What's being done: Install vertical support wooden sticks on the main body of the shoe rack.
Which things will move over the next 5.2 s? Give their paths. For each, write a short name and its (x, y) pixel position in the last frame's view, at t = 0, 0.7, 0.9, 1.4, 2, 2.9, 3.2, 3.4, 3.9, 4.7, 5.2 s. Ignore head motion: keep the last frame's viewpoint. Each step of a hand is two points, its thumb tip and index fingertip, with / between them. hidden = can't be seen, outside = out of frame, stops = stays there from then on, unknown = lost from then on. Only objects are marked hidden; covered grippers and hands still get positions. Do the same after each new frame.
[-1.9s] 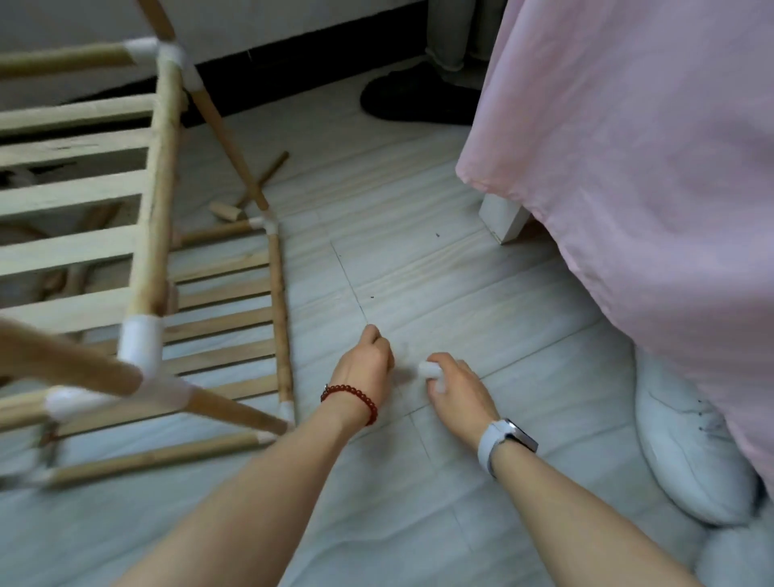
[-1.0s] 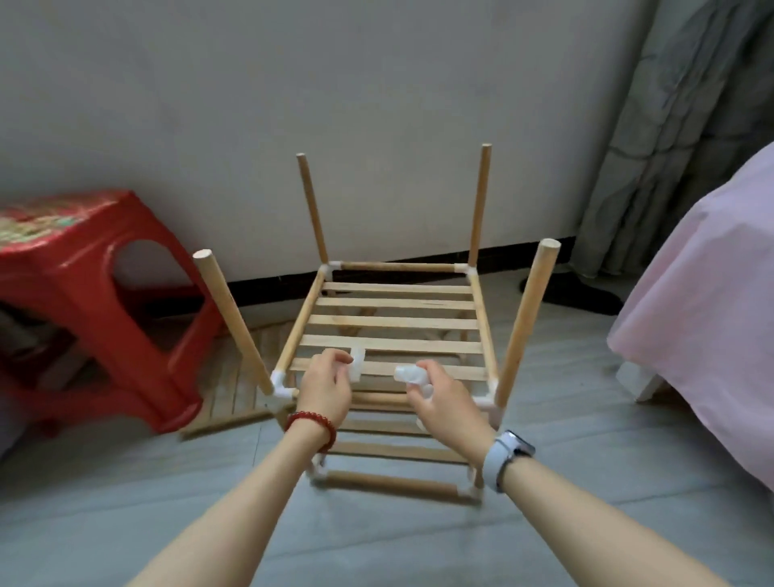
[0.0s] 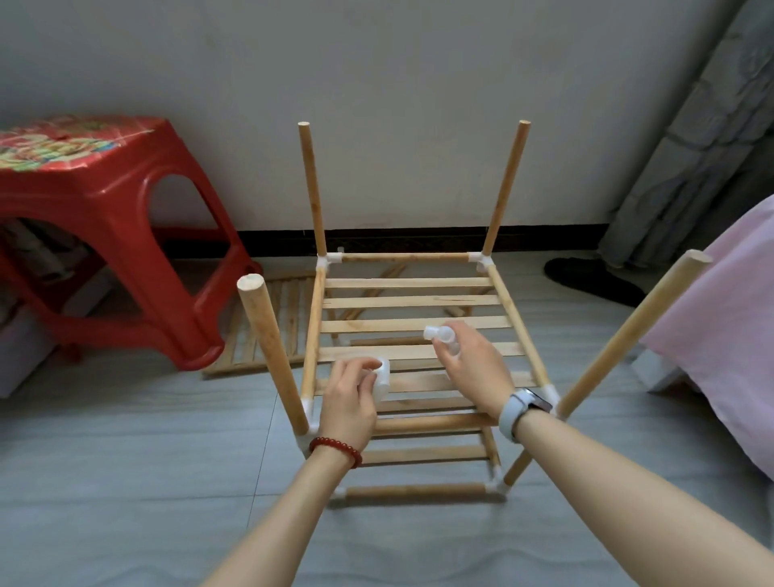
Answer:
white plastic corner connector: (381, 376) (369, 339) (386, 345) (380, 347) stops
white plastic corner connector: (449, 338) (442, 348) (447, 351) (615, 279) (698, 242) (682, 242) (674, 252) (673, 251) (664, 247) (658, 249) (684, 244)
white plastic corner connector: (435, 334) (429, 345) (431, 346) (439, 350) (452, 356) stops
left hand: (368, 371)/(380, 362) (392, 355)/(399, 319) (399, 360)/(387, 308) (525, 310)/(518, 258) (666, 282)/(699, 288) (666, 281)/(694, 283) (651, 315)/(670, 313) (641, 314)/(658, 310) (640, 320)/(661, 322) (636, 322)/(650, 313) (459, 283)/(466, 246)
right hand: (437, 336)/(437, 328) (428, 345)/(439, 323) (430, 348)/(445, 312) (589, 243)/(587, 257) (718, 248)/(693, 192) (709, 243)/(686, 197) (705, 244)/(683, 244) (685, 233)/(709, 266) (728, 238)/(686, 200) (667, 251)/(680, 222) (573, 282)/(556, 241)

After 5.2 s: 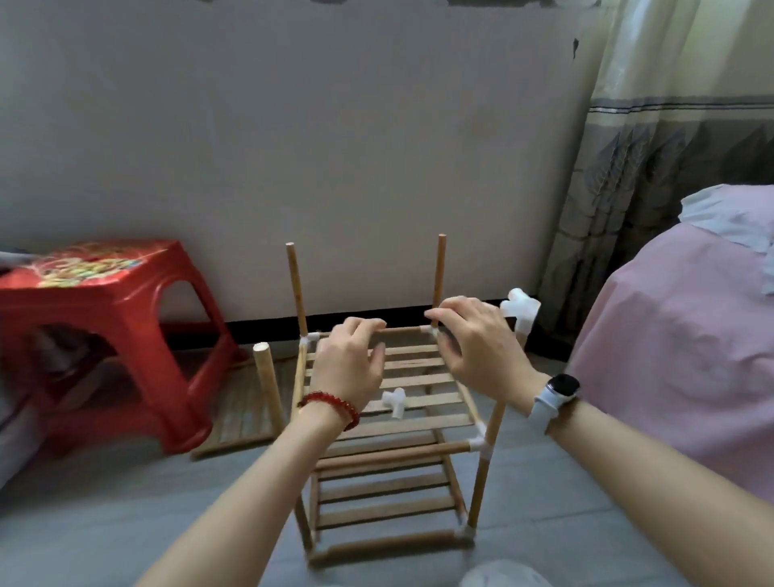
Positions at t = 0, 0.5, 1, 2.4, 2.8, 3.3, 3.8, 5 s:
white plastic corner connector: (394, 402) (385, 398) (310, 332) (269, 336) (255, 326) (246, 340) (252, 335) (265, 334)
left hand: (380, 343)/(383, 321) (267, 368)/(273, 365) (269, 373)/(276, 378) (271, 375)/(278, 379) (268, 378)/(277, 382) (269, 379)/(276, 380) (268, 379)/(277, 378) (285, 313)/(278, 325)
right hand: (444, 337)/(433, 315) (382, 397)/(392, 392) (318, 331)/(323, 323) (279, 334)/(281, 322) (264, 323)/(253, 313) (257, 345)/(238, 321) (290, 316)/(254, 297) (363, 442)/(364, 413)

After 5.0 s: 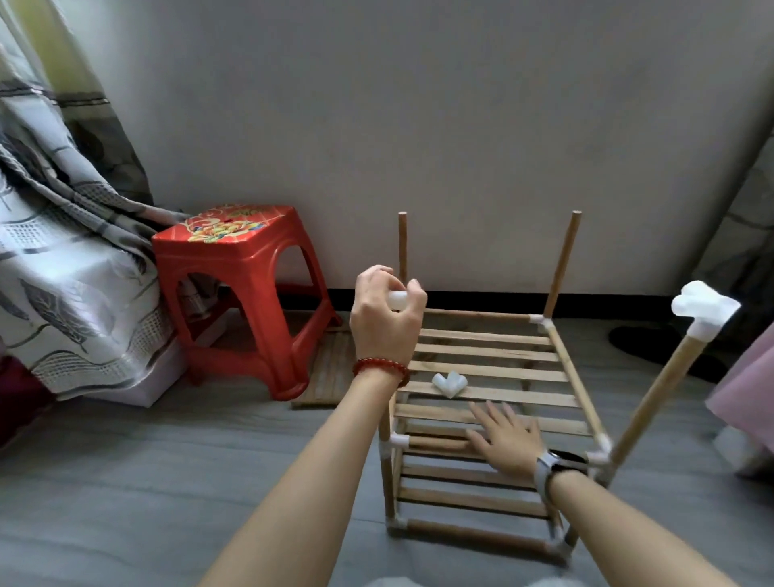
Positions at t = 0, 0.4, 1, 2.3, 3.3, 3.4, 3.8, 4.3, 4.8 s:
wooden slatted shoe rack: (486, 390) (486, 390) (486, 390) (485, 388) (450, 436) (442, 454) (456, 450) (456, 450) (412, 476)
white plastic corner connector: (450, 384) (450, 384) (450, 384) (500, 331) (532, 378) (482, 389) (636, 301) (654, 321) (651, 346)
white plastic corner connector: (397, 299) (407, 309) (405, 299) (386, 293) (272, 265) stops
left hand: (411, 281)/(403, 292) (409, 300)/(408, 291) (389, 298)/(402, 288) (387, 282)/(380, 292) (361, 300)/(346, 259) (363, 285)/(351, 253) (452, 241)/(444, 219) (545, 347)/(533, 322) (596, 417)/(597, 415)
right hand: (466, 427)/(468, 397) (466, 439)/(465, 409) (462, 434)/(463, 406) (492, 335)/(498, 329) (511, 327)/(494, 369) (456, 340)/(448, 380) (653, 257)/(631, 283) (670, 281)/(641, 303) (652, 292)/(645, 335)

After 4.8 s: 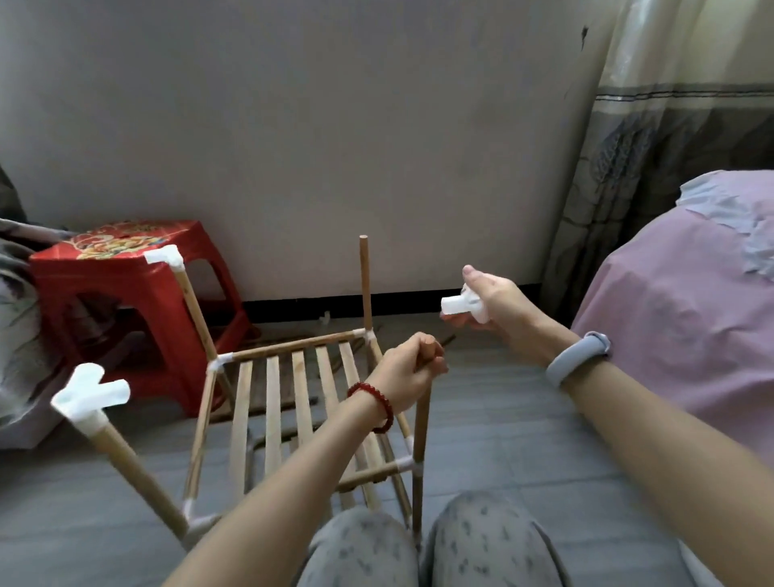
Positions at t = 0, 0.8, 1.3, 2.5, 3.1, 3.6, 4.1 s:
wooden slatted shoe rack: (302, 424) (296, 414) (292, 415) (263, 398) (261, 401) (261, 405) (211, 430)
white plastic corner connector: (464, 304) (450, 303) (443, 314) (383, 322) (371, 320) (364, 325) (257, 349)
left hand: (438, 360)/(439, 359) (445, 359)/(444, 362) (446, 368)/(448, 367) (400, 369)/(404, 368) (394, 374)/(400, 371) (387, 376)/(390, 376) (283, 412)/(288, 407)
right hand: (461, 266)/(458, 296) (443, 273)/(432, 299) (425, 288)/(416, 303) (370, 296)/(377, 312) (376, 325)/(349, 313) (361, 332)/(348, 315) (348, 364)/(342, 371)

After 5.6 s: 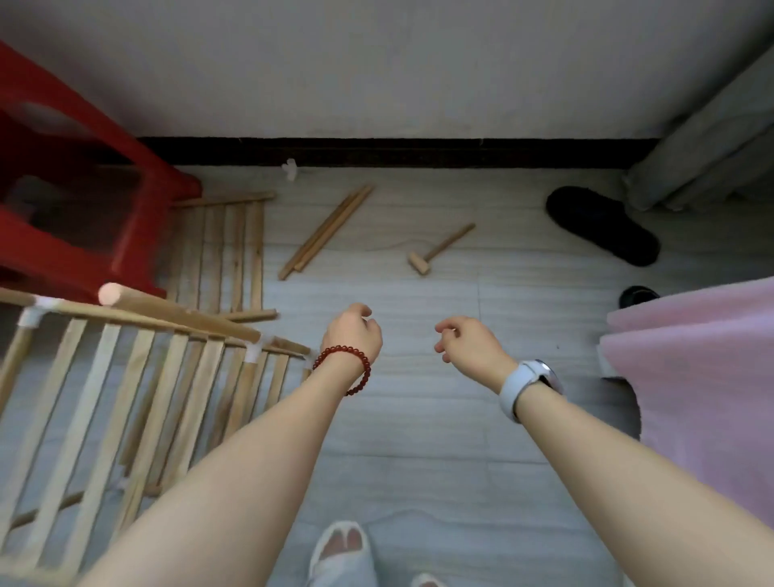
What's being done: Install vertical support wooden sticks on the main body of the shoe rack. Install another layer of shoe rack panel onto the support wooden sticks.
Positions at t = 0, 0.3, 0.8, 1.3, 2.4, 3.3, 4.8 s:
white plastic corner connector: (289, 169) (289, 169) (289, 169) (290, 163) (338, 205) (333, 449) outside
pair of wooden sticks: (327, 231) (327, 231) (327, 231) (327, 231) (409, 224) (429, 461) outside
left hand: (365, 316)/(366, 308) (326, 225)/(323, 220) (298, 195)/(293, 188) (303, 183)/(292, 159) (348, 198)/(332, 199) (340, 452)/(334, 442) outside
right hand: (447, 330)/(434, 329) (398, 226)/(389, 232) (372, 203)/(366, 202) (341, 211)/(326, 204) (418, 234)/(420, 241) (437, 486)/(439, 482) outside

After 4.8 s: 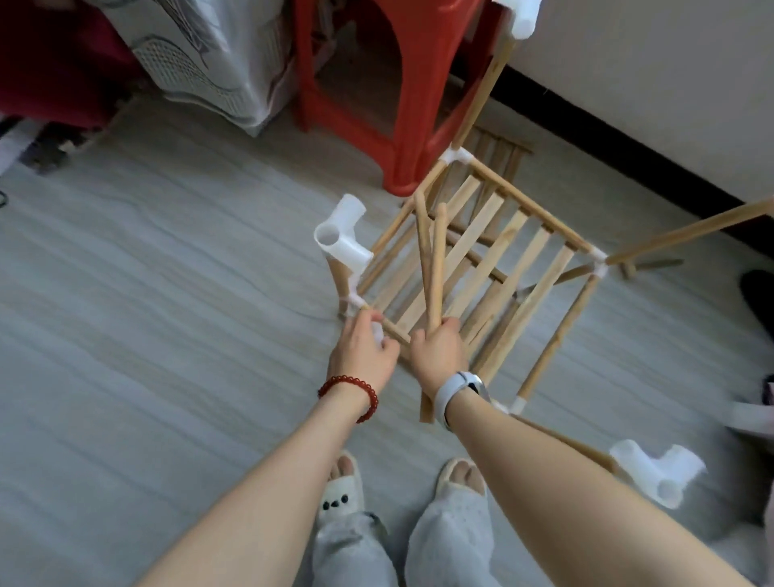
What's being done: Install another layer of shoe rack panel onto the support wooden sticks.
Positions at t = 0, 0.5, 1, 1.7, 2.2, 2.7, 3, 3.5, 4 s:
wooden slatted shoe rack: (478, 278) (478, 278) (478, 278) (478, 278) (468, 266) (465, 311) (442, 350) (440, 351) (438, 362)
white plastic corner connector: (377, 330) (388, 262) (423, 325) outside outside outside outside (749, 420) (734, 436)
pair of wooden sticks: (432, 303) (426, 268) (444, 310) stops
left hand: (383, 335)/(378, 313) (395, 256)/(385, 232) (439, 311)/(430, 294) outside (744, 225)/(719, 199) (728, 292)/(710, 309) (688, 365)/(674, 374) (650, 379)/(650, 385) (648, 386)/(649, 391)
right hand: (425, 328)/(433, 328) (419, 283)/(440, 269) (454, 307)/(445, 280) outside outside outside outside (754, 364)/(730, 340) (729, 370)/(693, 361)

